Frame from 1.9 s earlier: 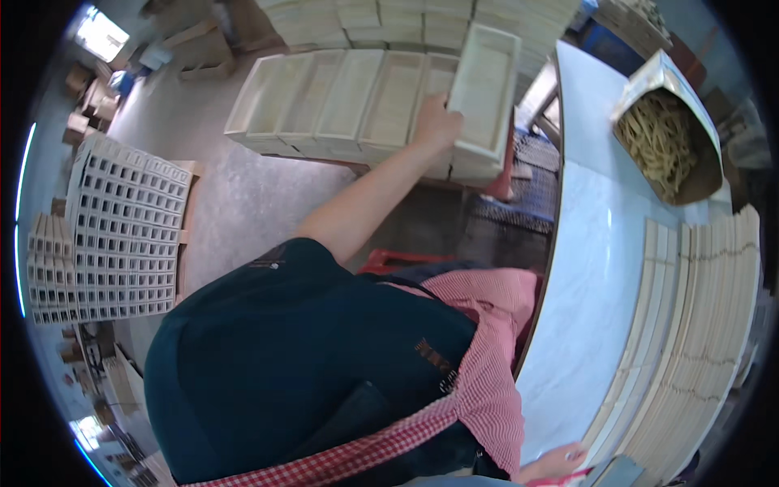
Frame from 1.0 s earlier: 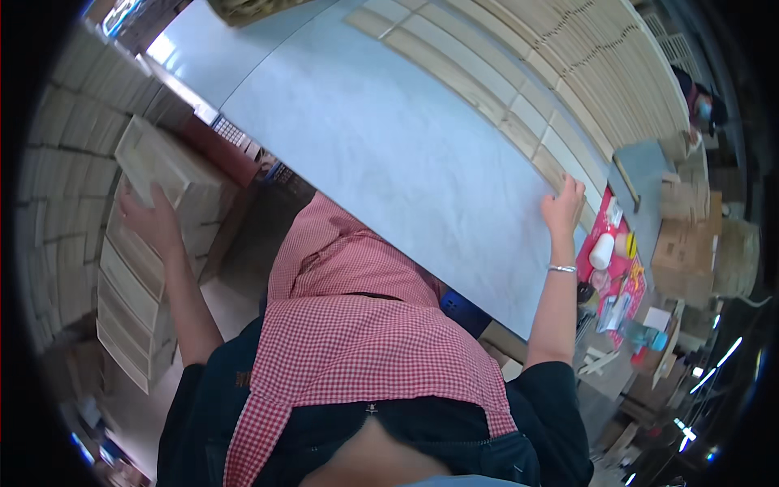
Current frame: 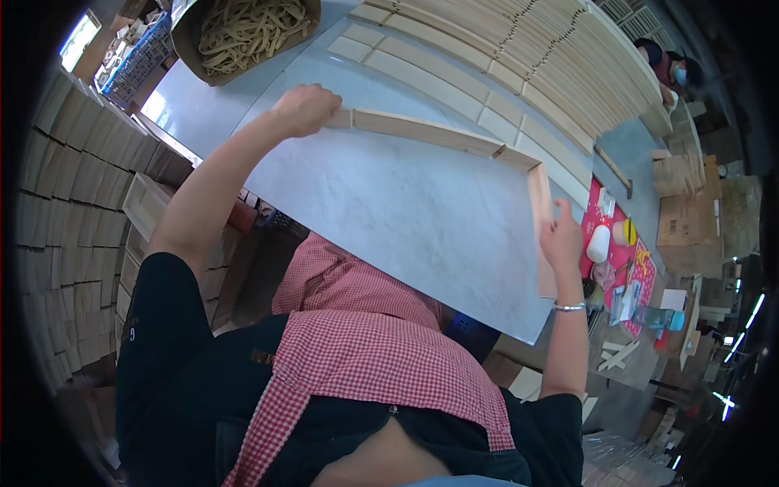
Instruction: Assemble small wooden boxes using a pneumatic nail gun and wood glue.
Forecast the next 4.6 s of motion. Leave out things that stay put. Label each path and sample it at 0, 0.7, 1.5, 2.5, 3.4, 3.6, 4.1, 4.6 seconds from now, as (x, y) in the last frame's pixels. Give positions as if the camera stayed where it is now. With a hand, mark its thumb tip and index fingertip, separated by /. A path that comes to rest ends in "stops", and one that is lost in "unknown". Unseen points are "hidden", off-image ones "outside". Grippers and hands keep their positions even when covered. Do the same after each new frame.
foldable grooved wooden strip (box frame): (463, 141) (420, 186) (417, 192) (425, 189) (413, 188) (394, 192) (385, 184) (400, 185)
left hand: (319, 109)/(320, 111) (356, 147)/(362, 135) (359, 167)/(360, 134) (346, 206)/(370, 145) (356, 208)/(372, 151) stops
right hand: (551, 226)/(555, 209) (419, 222)/(428, 215) (413, 219)/(427, 218) (344, 197)/(371, 199) (361, 209)/(343, 194) (326, 123)/(313, 106) (277, 55)/(275, 51) (350, 84)/(357, 85)

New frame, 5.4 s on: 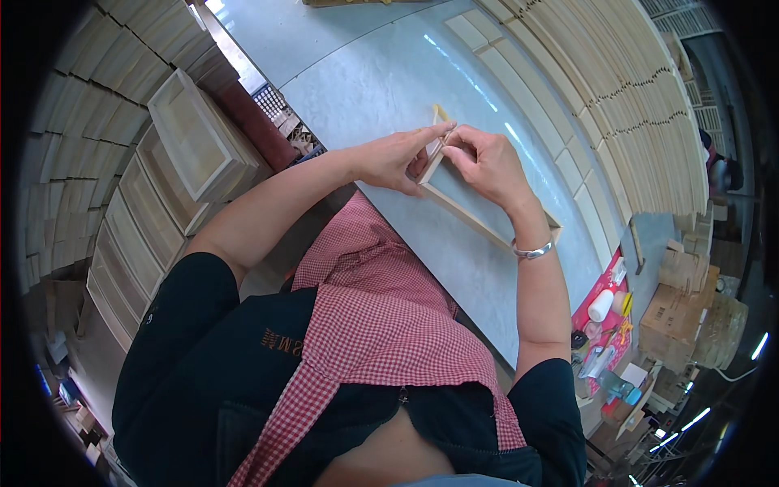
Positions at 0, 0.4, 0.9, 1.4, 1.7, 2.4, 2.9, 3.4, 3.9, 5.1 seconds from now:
tan rubber band: (441, 119) (434, 161) (487, 247) (474, 225) hidden hidden hidden hidden hidden hidden
left hand: (414, 192)/(449, 127) (421, 190)/(447, 130) (410, 186)/(439, 129) (404, 186)/(440, 128) (410, 185)/(444, 129) (427, 164)/(418, 160) (430, 163)/(421, 168) (414, 178)/(418, 164) (420, 174)/(421, 161) (383, 140)/(387, 134)
right hand: (454, 151)/(459, 152) (399, 222)/(413, 219) (547, 287)/(555, 273) (549, 252)/(564, 236) (485, 193)/(514, 167) (436, 188)/(464, 181) (422, 178)/(449, 190) (547, 278)/(548, 270) (545, 272)/(540, 260) (596, 296)/(608, 307)

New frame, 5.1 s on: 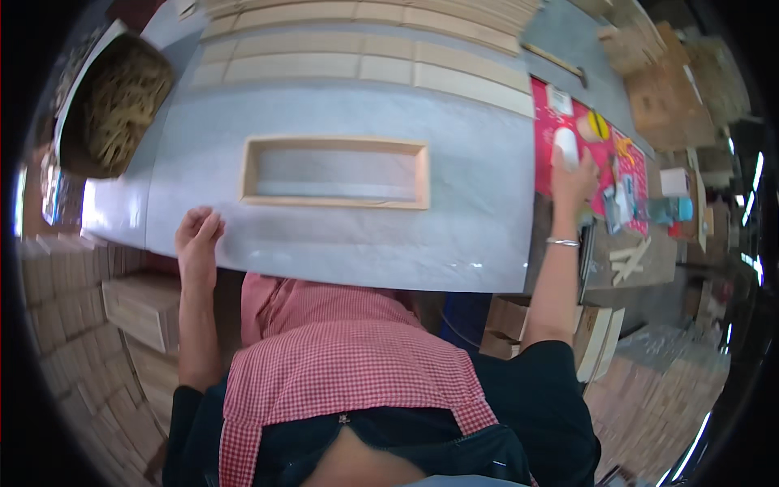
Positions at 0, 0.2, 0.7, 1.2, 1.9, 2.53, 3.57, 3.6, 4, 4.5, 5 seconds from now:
white glue bottle with red nozzle: (565, 147) (571, 147) (521, 131) (299, 201) (287, 179) (294, 151) (478, 181) (480, 183) (491, 212) (424, 235) (290, 224)
left hand: (213, 217)/(214, 209) (227, 210)/(230, 203) (245, 209)/(247, 196) (262, 219)/(257, 205) (262, 222)/(258, 207) (263, 223)/(260, 210) (257, 221)/(253, 210) stops
right hand: (554, 150)/(579, 149) (560, 153)/(580, 157) (543, 150)/(539, 141) (321, 205)/(347, 154) (308, 183)/(329, 134) (313, 154)/(337, 112) (479, 184)/(513, 164) (482, 185)/(516, 166) (493, 214)/(526, 195) (432, 243)/(472, 211) (310, 223)/(336, 179)

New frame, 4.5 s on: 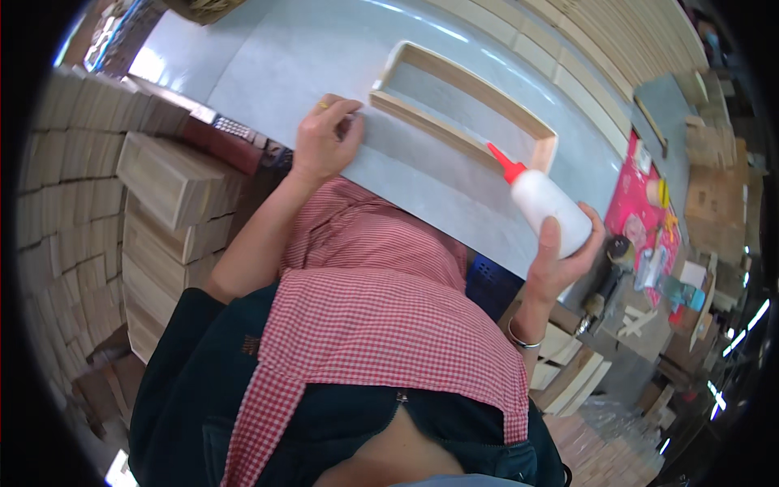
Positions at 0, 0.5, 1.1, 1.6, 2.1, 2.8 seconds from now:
white glue bottle with red nozzle: (547, 207) (454, 136) (531, 201) (569, 237) (576, 239) (633, 192)
right hand: (543, 217)/(580, 206) (445, 146)/(492, 119) (528, 206)/(566, 192) (569, 242)/(599, 235) (575, 243)/(603, 240) (630, 192)/(640, 203)

